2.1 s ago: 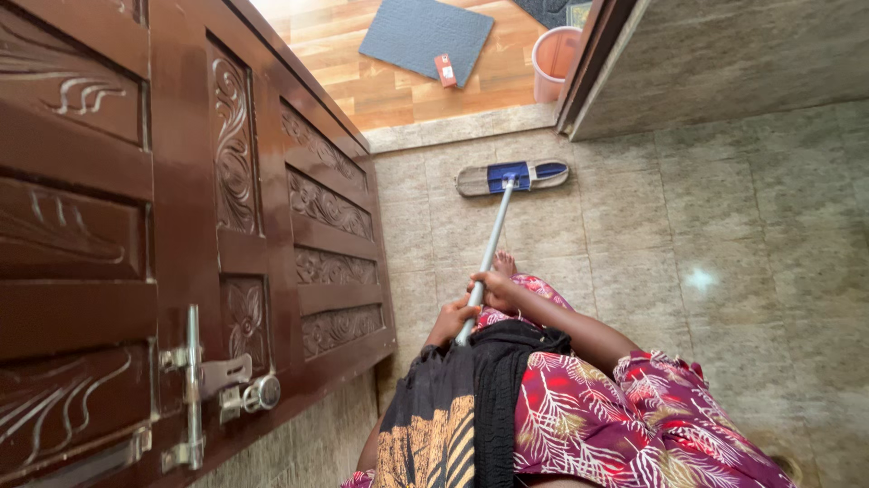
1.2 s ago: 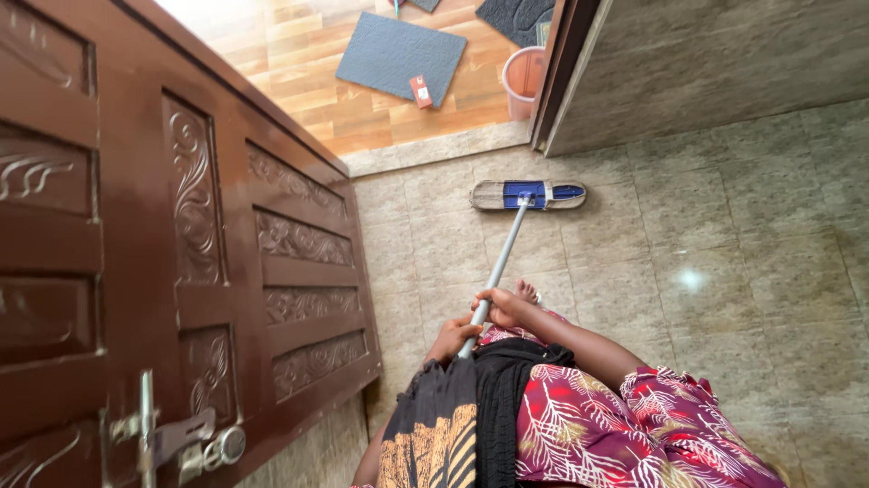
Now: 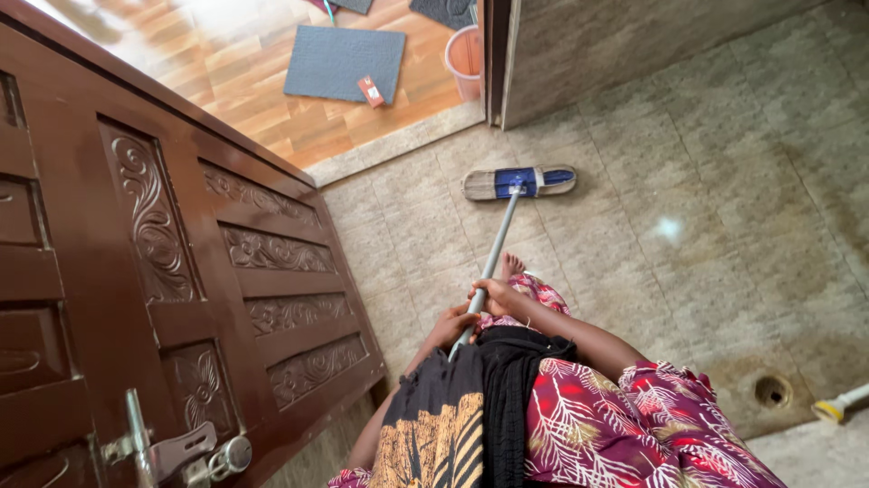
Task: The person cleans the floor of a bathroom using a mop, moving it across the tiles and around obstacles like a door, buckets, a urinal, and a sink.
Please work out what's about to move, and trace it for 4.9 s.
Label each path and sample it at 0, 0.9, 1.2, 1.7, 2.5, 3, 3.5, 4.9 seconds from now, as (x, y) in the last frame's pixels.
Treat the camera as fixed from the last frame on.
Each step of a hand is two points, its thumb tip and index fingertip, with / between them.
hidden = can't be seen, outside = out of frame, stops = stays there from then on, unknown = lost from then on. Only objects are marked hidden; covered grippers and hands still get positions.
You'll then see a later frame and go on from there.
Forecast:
flat mop with blue head and grey handle: (502, 232) (550, 200) (580, 157) (588, 142) (548, 173) (589, 142) (682, 97) (621, 101)
left hand: (476, 317)/(481, 317) (500, 289)/(506, 276) (533, 240)/(536, 231) (544, 214)/(549, 211) (482, 219)/(492, 217) (509, 193)/(519, 188) (599, 163)/(601, 159) (531, 140)/(535, 144)
right hand: (468, 280)/(466, 285) (500, 251)/(498, 257) (531, 206)/(527, 213) (543, 182)/(540, 191) (495, 199)/(492, 202) (522, 176)/(519, 180) (613, 125)/(608, 135) (546, 100)/(534, 117)

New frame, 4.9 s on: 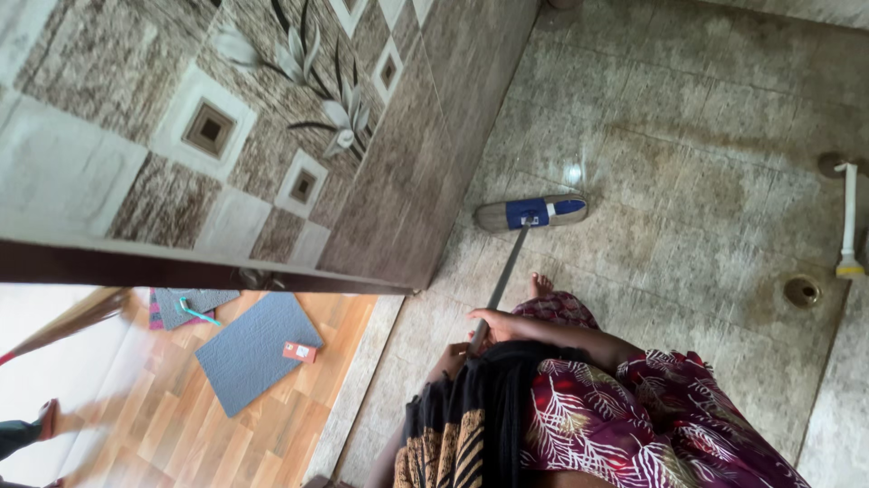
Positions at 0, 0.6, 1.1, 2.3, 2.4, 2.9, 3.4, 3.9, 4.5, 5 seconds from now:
flat mop with blue head and grey handle: (511, 264) (546, 162) (560, 124) (554, 116) (566, 97) (604, 37) (579, 77) (571, 96) (651, 8) outside
left hand: (479, 350)/(482, 344) (519, 231)/(523, 233) (528, 176)/(535, 182) (524, 172)/(525, 185) (537, 152)/(537, 165) (588, 92)/(584, 103) (545, 134)/(541, 145) (521, 162)/(509, 173) (599, 68)/(590, 80) (638, 55)/(633, 65)
right hand: (461, 316)/(465, 336) (512, 218)/(509, 236) (524, 183)/(516, 192) (500, 188)/(484, 182) (502, 163)/(501, 179) (556, 128)/(554, 115) (534, 118)/(528, 132) (510, 143)/(503, 155) (595, 47)/(590, 56) (629, 33)/(620, 44)

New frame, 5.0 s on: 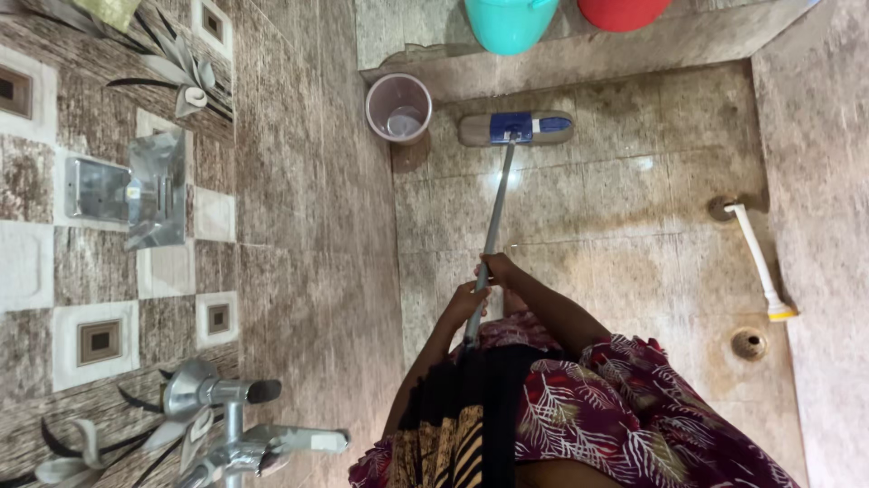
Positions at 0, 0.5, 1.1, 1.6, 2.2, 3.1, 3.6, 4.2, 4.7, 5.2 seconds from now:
flat mop with blue head and grey handle: (501, 192) (480, 272) (487, 259) (532, 147) (538, 133) (532, 161) (595, 94) (602, 81) (551, 102) (576, 97)
left hand: (492, 287)/(493, 286) (448, 372)/(451, 375) (446, 359)/(451, 366) (499, 241)/(504, 243) (498, 212)/(502, 218) (477, 216)/(473, 228) (528, 156)/(534, 168) (533, 153)/(534, 150) (455, 140)/(451, 144) (472, 138)/(469, 141)
right hand: (475, 250)/(472, 263) (441, 327)/(436, 335) (438, 324)/(437, 336) (487, 214)/(486, 221) (493, 188)/(493, 197) (483, 196)/(477, 204) (535, 134)/(528, 145) (538, 116)/(535, 121) (478, 102)/(475, 108) (497, 93)/(494, 103)

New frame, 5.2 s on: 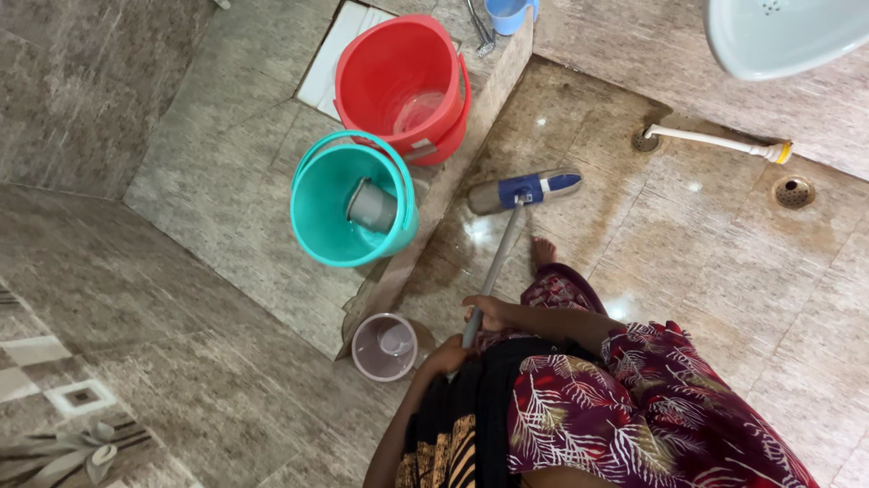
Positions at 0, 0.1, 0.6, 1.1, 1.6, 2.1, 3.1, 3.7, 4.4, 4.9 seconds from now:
flat mop with blue head and grey handle: (505, 243) (507, 226) (533, 147) (527, 160) (488, 233) (514, 177) (553, 96) (465, 196) (501, 121) (527, 74)
left hand: (481, 351)/(480, 351) (479, 333)/(478, 336) (512, 251)/(506, 257) (495, 258)/(494, 260) (436, 305)/(429, 308) (467, 262)/(464, 269) (501, 179)/(498, 184) (397, 265)/(393, 272) (427, 193)/(424, 199) (455, 140)/(450, 145)
right hand: (456, 301)/(462, 306) (460, 278)/(465, 285) (492, 197)/(495, 203) (485, 208)/(487, 215) (431, 262)/(435, 276) (462, 219)/(464, 225) (500, 139)/(501, 145) (402, 224)/(400, 232) (436, 154)/(437, 161) (469, 103)/(468, 108)

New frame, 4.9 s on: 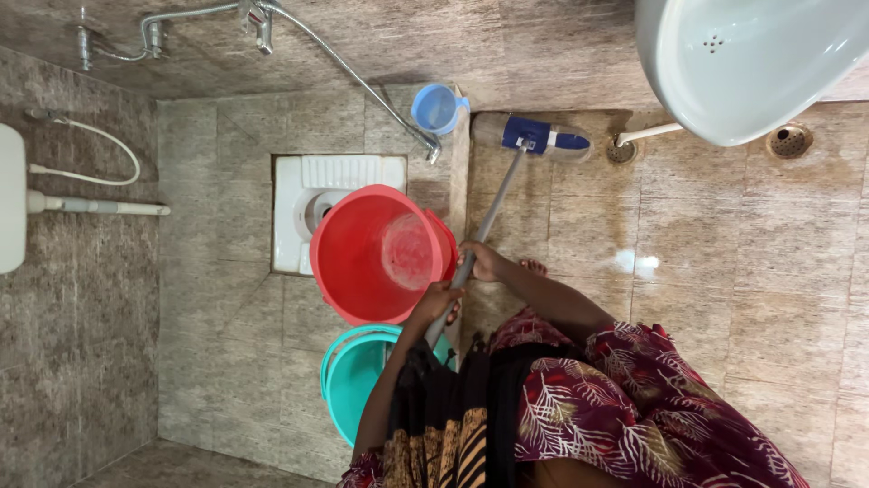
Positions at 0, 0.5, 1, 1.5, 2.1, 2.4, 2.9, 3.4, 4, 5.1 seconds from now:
flat mop with blue head and grey handle: (501, 194) (513, 233) (506, 333) (517, 266) (543, 200) (539, 232) (566, 353) (618, 308) (694, 222) (615, 287)
left hand: (463, 290)/(460, 294) (498, 332)/(497, 331) (476, 438)/(475, 431) (483, 371)/(477, 372) (521, 308)/(517, 307) (512, 342)/(507, 341) (516, 441)/(512, 439) (553, 402)/(548, 402) (621, 314)/(618, 315) (525, 322)/(518, 323)
right hand: (457, 244)/(458, 248) (482, 282)/(480, 287) (460, 385)/(460, 391) (471, 312)/(468, 327) (504, 248)/(503, 260) (499, 282)/(497, 289) (511, 382)/(510, 386) (552, 340)/(551, 348) (613, 261)/(614, 269) (532, 281)/(526, 286)

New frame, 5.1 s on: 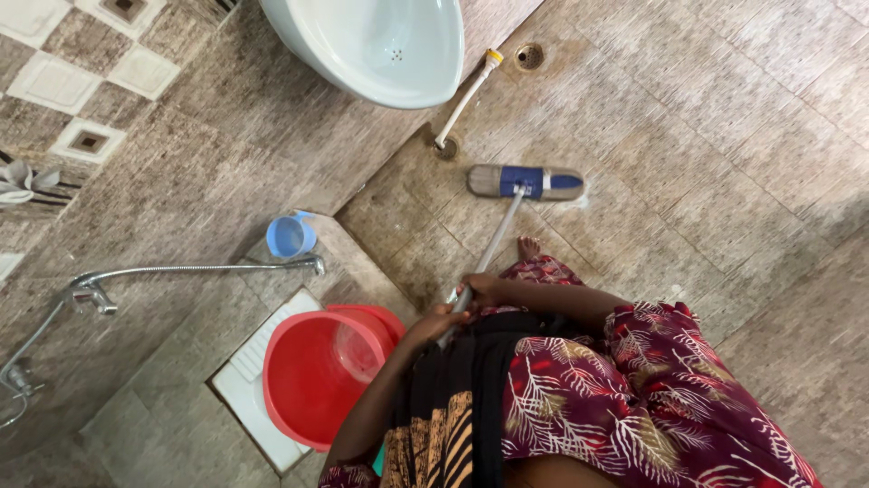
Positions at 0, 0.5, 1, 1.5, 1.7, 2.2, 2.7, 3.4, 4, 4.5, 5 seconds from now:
flat mop with blue head and grey handle: (501, 232) (499, 206) (522, 164) (556, 108) (573, 94) (571, 104) (570, 99) outside (584, 4) outside outside
left hand: (469, 314)/(469, 319) (466, 271)/(456, 283) (467, 247)/(468, 249) (532, 175)/(525, 184) (551, 161)/(545, 172) (544, 180)/(535, 191) (535, 166)/(531, 177) (571, 57)/(564, 67) (526, 55)/(508, 66) (517, 25)/(497, 35) (557, 9)/(551, 23)
right hand: (453, 282)/(452, 289) (451, 238)/(447, 246) (496, 210)/(476, 196) (512, 151)/(510, 159) (529, 136)/(526, 143) (524, 148)/(519, 157) (520, 139)/(518, 143) (556, 45)/(553, 46) (521, 46)/(520, 48) (508, 23)/(503, 29) outside

